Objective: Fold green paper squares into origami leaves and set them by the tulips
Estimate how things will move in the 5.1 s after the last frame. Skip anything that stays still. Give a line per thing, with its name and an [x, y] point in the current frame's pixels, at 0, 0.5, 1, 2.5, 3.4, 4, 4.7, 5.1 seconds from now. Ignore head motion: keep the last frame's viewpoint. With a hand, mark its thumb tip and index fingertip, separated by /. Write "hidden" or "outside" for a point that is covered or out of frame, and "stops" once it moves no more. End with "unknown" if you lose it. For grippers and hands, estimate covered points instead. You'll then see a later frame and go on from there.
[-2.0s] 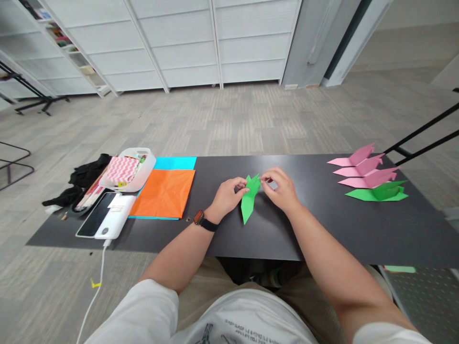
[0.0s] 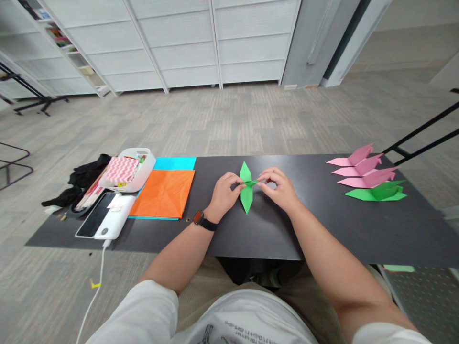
green origami piece: [247, 186] [247, 187] [249, 189] [249, 190] [268, 202] [412, 240] [393, 211] [388, 207]
left hand: [243, 185]/[243, 186] [243, 185]/[243, 186] [246, 188]/[246, 189] [244, 190]/[242, 190] [223, 171]/[231, 175] [222, 170]/[228, 173] [224, 169]/[230, 173] [226, 170]/[232, 175]
right hand: [258, 183]/[257, 182] [258, 184]/[257, 184] [257, 185]/[257, 185] [254, 189]/[255, 190] [272, 202]/[272, 202] [415, 243]/[410, 247] [394, 218]/[395, 218] [390, 215]/[393, 216]

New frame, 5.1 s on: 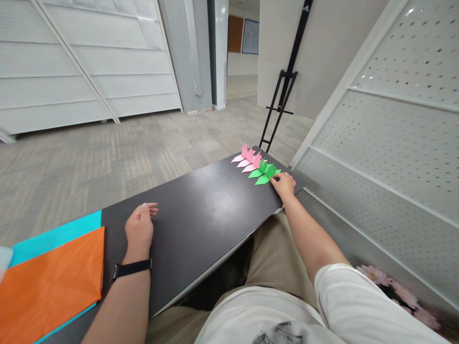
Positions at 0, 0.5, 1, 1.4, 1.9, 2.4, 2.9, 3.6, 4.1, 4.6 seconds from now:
orange paper square: [52, 285] [52, 285] [52, 285] [52, 285] [52, 285] [52, 285] [52, 285] [52, 285] [48, 289] [43, 271]
left hand: [145, 205]/[156, 206] [152, 205]/[161, 208] [152, 205]/[162, 207] [151, 205]/[161, 206] [145, 206]/[158, 220] [144, 205]/[159, 216] [138, 208]/[141, 208] [99, 259]/[87, 260] [94, 262]/[83, 276] [88, 241]/[80, 258]
right hand: [272, 178]/[273, 178] [271, 178]/[272, 178] [271, 178]/[273, 178] [272, 178]/[275, 175] [265, 162]/[263, 162] [183, 193]/[180, 188] [185, 196]/[183, 188] stops

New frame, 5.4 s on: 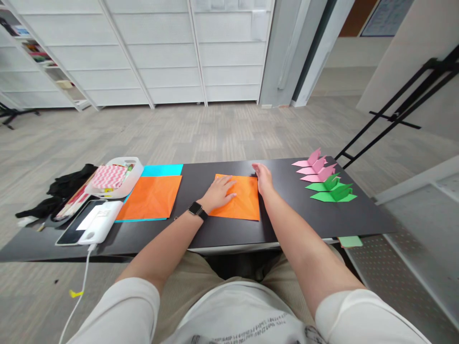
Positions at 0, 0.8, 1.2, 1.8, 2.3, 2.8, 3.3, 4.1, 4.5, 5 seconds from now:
left hand: [234, 194]/[236, 183] [235, 195]/[234, 184] [213, 181]/[207, 172] [225, 184]/[226, 176] [242, 205]/[240, 190] [230, 212]/[228, 194] [231, 212]/[228, 194] [237, 224]/[236, 211] [235, 220]/[233, 210] [228, 210]/[230, 206]
right hand: [258, 165]/[254, 166] [241, 189]/[243, 179] stops

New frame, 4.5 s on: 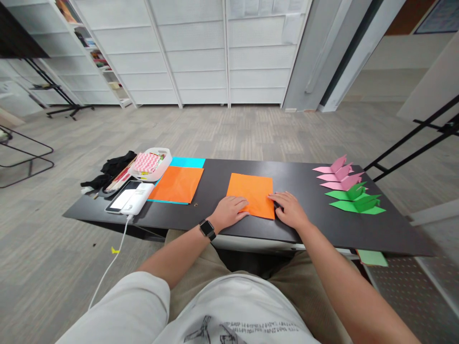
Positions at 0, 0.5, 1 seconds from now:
left hand: [249, 214]/[248, 205] [244, 204]/[246, 200] [243, 214]/[241, 194]

